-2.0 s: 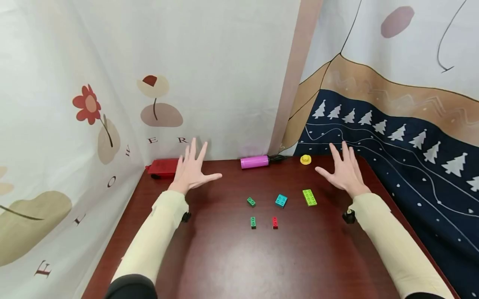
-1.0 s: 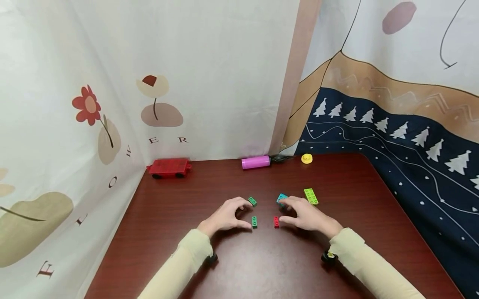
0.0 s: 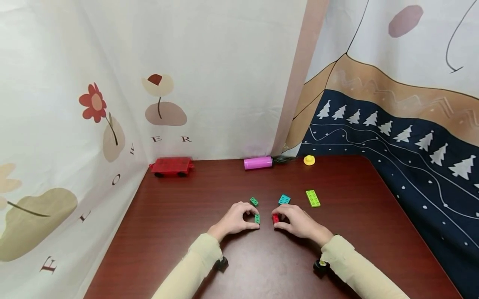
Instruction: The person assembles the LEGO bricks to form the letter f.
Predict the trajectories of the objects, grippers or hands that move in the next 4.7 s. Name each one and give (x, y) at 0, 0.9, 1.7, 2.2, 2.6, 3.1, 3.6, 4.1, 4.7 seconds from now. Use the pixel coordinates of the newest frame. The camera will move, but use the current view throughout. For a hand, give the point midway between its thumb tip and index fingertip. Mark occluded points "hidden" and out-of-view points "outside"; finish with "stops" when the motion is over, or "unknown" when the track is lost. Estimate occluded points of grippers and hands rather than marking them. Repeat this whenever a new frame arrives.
narrow red brick: (275, 218) (262, 212) stops
right hand: (266, 221) (253, 214) stops

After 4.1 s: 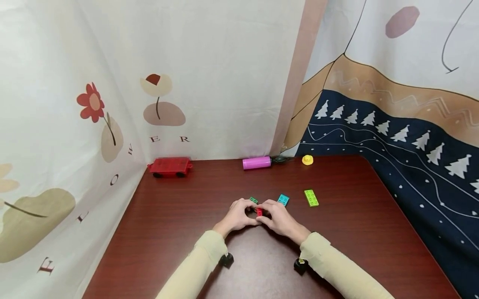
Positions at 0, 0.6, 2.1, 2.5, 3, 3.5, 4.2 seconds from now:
lime green flat plate: (311, 198) (311, 198) (311, 197) (310, 197) (298, 196) (273, 206) (263, 205)
right hand: (249, 214) (249, 216) (301, 194) (302, 196) (287, 195) (262, 207) (252, 207)

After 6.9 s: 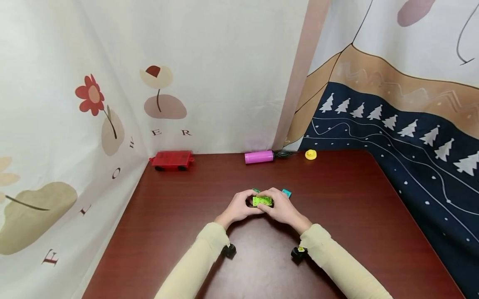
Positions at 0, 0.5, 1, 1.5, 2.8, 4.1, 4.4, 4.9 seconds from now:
right hand: (251, 201) (253, 198) (254, 187) (250, 191) (251, 186) (251, 197) stops

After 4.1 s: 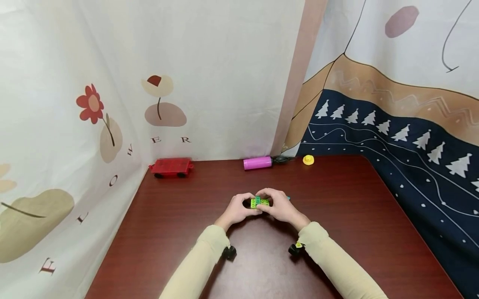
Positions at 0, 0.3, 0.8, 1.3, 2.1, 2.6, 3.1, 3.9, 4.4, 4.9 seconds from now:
right hand: (250, 201) (249, 201) (249, 202) (249, 202) (249, 202) (249, 202) (270, 188) (275, 201) (276, 202) (276, 193)

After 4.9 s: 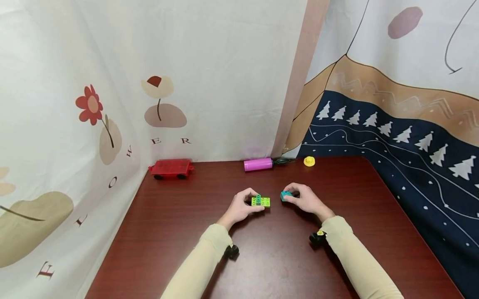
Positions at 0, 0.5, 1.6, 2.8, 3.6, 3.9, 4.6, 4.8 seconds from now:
teal square brick: (287, 195) (276, 190) (263, 195) (264, 196) (263, 195) (264, 196) (265, 192) (264, 187)
right hand: (277, 195) (267, 189) (253, 195) (251, 196) (250, 196) (250, 196) (253, 192) (255, 187)

